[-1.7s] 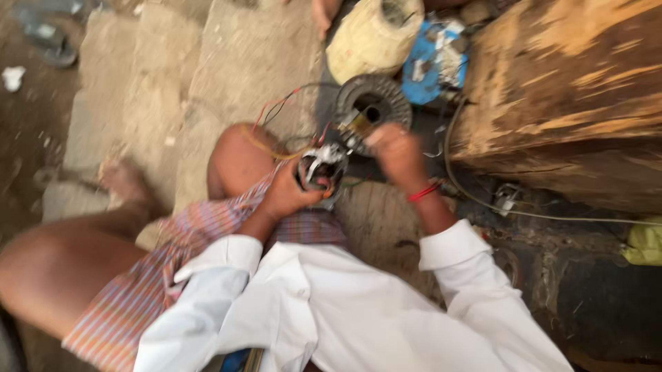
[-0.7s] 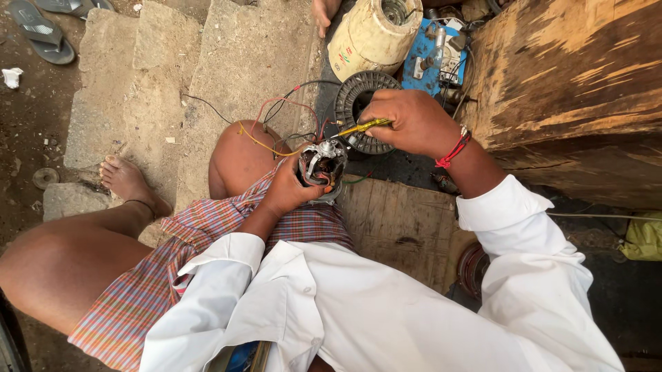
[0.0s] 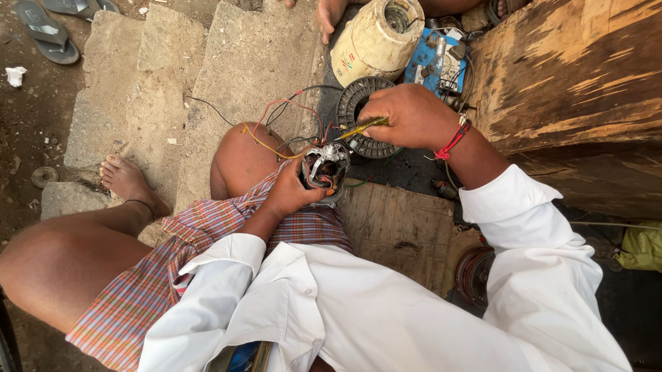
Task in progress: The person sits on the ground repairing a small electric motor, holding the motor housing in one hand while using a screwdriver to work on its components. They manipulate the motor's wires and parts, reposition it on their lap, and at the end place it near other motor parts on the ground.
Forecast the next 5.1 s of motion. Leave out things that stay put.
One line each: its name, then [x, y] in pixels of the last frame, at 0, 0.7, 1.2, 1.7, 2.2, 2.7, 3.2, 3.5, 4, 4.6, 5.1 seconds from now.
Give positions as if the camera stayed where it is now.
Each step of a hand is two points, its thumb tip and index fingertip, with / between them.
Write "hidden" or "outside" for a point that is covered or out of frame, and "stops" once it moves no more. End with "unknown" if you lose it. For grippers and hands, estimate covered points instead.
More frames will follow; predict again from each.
small electric motor with wires: [325, 172] [326, 171] [327, 170] [327, 171] [328, 171] [329, 171] [330, 170] [327, 168] [324, 166] [309, 156] [303, 149]
yellow-handled screwdriver: [360, 128] [357, 130] [354, 129] [351, 132] [344, 131] [343, 132] [344, 132] [346, 123] [350, 106] [366, 159] [334, 182]
left hand: [331, 192]/[324, 152] [331, 192]/[323, 147] [331, 192]/[320, 145] [330, 194]/[318, 143] [329, 193]/[319, 142] [331, 193]/[320, 142] [332, 193]/[319, 142] [332, 191]/[324, 147] [331, 184]/[319, 144] [312, 163]/[303, 142] [302, 152]/[296, 134]
right hand: [366, 133]/[364, 125] [368, 128]/[364, 121] [364, 128]/[362, 121] [361, 129]/[363, 119] [348, 135]/[352, 118] [351, 131]/[345, 121] [352, 135]/[347, 122] [346, 131]/[338, 130] [357, 120]/[354, 101] [348, 158]/[349, 155] [317, 185]/[316, 188]

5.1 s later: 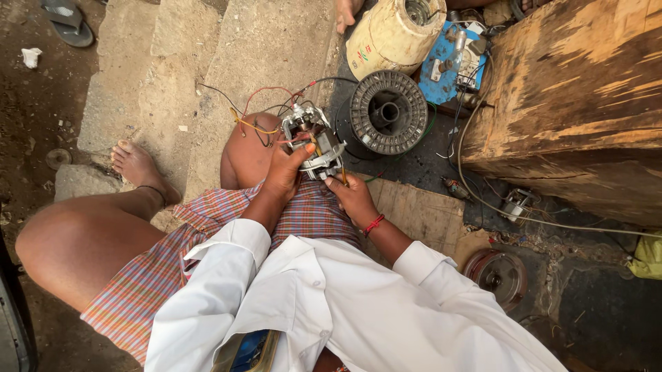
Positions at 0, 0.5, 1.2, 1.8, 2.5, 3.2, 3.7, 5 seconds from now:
yellow-handled screwdriver: [343, 176] [343, 176] [341, 178] [344, 178] [341, 178] [385, 204] hidden [387, 214]
right hand: [326, 178]/[325, 181] [323, 181]/[328, 184] [327, 175]/[332, 179] [331, 177]/[328, 181] [324, 184]/[327, 183] [381, 202]/[384, 198] [353, 187]/[350, 180] [329, 184]/[336, 185]

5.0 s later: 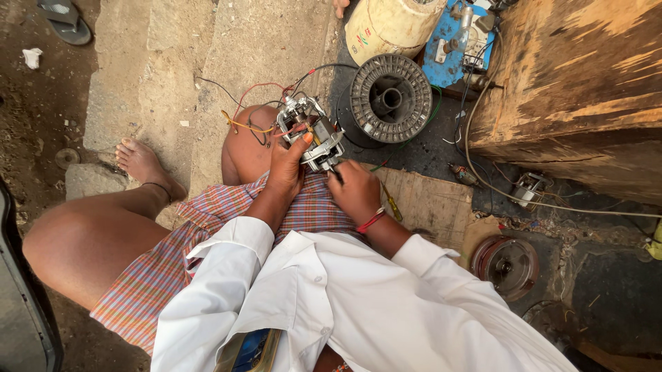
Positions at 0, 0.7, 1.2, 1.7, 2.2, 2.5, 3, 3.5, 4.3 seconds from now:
small electric motor with wires: [311, 132] [314, 133] [313, 131] [312, 133] [312, 131] [312, 131] [308, 131] [307, 135] [294, 141]
left hand: [308, 136]/[301, 120] [311, 136]/[305, 121] [308, 134]/[307, 119] [305, 133]/[303, 119] [307, 135]/[305, 119] [305, 135]/[305, 121] [302, 132]/[299, 119] [299, 137]/[310, 121] [265, 147]/[287, 129]
right hand: [332, 175]/[339, 176] [333, 175]/[341, 178] [338, 173]/[330, 180] [329, 175]/[330, 178] [339, 171]/[333, 178] [334, 174]/[331, 179] [329, 173]/[339, 172] [330, 177]/[328, 182] [318, 197]/[326, 187]

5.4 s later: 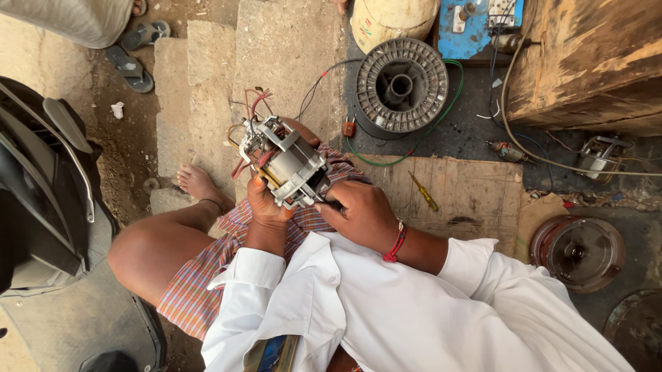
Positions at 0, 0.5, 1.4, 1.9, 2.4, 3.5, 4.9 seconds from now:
small electric motor with wires: [287, 162] [280, 151] [305, 150] [303, 148] [259, 151] [210, 127] [351, 139]
yellow-handled screwdriver: [424, 193] [424, 193] [424, 193] [424, 193] [424, 193] [424, 193] [448, 173]
left hand: [260, 175]/[274, 144] [261, 166]/[270, 137] [294, 168]/[283, 133] [287, 169]/[281, 131] [238, 176]/[250, 137] [184, 168]/[172, 120] [351, 150]/[339, 123]
right hand: [319, 208]/[331, 204] [323, 193]/[332, 186] [350, 175]/[343, 182] [350, 175]/[350, 191] [423, 189]/[436, 168] [416, 191]/[422, 177] [443, 166]/[449, 160]

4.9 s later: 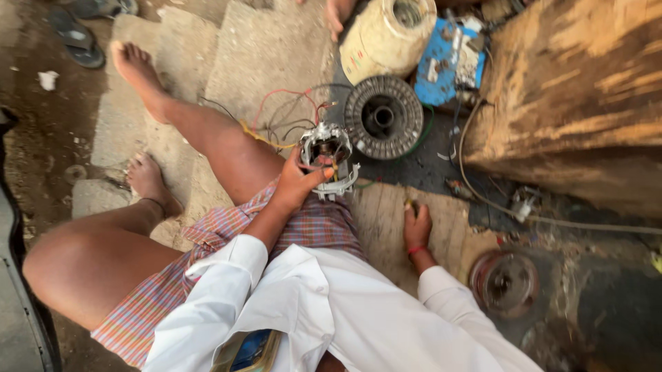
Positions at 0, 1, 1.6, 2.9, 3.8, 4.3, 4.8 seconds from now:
small electric motor with wires: [329, 160] [316, 165] [319, 151] [341, 151] [429, 174] [411, 182] [400, 184]
yellow-handled screwdriver: [413, 205] [380, 178] [360, 162] [390, 173] [436, 219] [430, 227] [436, 221]
left hand: [329, 170]/[319, 143] [324, 176]/[311, 152] [325, 163]/[312, 143] [350, 172]/[336, 142] [434, 193]/[430, 157] [412, 198]/[411, 161] [403, 203]/[395, 165]
right hand: [406, 197]/[411, 193] [365, 182]/[364, 175] [350, 167]/[349, 158] [382, 174]/[383, 162] [432, 218]/[437, 217] [425, 225]/[430, 224] [431, 219]/[437, 218]

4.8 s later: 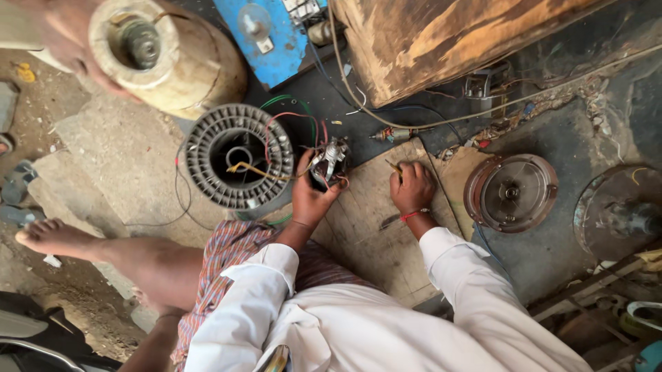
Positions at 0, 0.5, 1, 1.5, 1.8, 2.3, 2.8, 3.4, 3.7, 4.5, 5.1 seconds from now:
small electric motor with wires: [330, 165] [330, 168] [342, 156] [336, 154] [338, 154] [334, 160] [231, 198] [196, 237] [204, 225] [216, 221] [213, 223]
yellow-handled screwdriver: [396, 169] [380, 163] [370, 149] [362, 152] [363, 153] [370, 150] [283, 186] [235, 226] [245, 197] [193, 242] [200, 235]
left hand: [345, 183]/[313, 149] [344, 195]/[310, 150] [346, 181]/[317, 132] [343, 177]/[316, 137] [341, 175]/[322, 136] [343, 183]/[309, 140] [230, 213]/[220, 179] [207, 247]/[191, 215] [212, 242]/[197, 217] [223, 227]/[209, 210] [225, 228]/[207, 212]
right hand: [393, 166]/[399, 160] [375, 164]/[368, 142] [345, 169]/[349, 135] [334, 167]/[339, 133] [338, 165]/[342, 132] [345, 171]/[347, 133] [270, 217]/[258, 173] [229, 259]/[215, 219] [242, 217]/[237, 187] [204, 246]/[195, 238] [210, 239]/[206, 232]

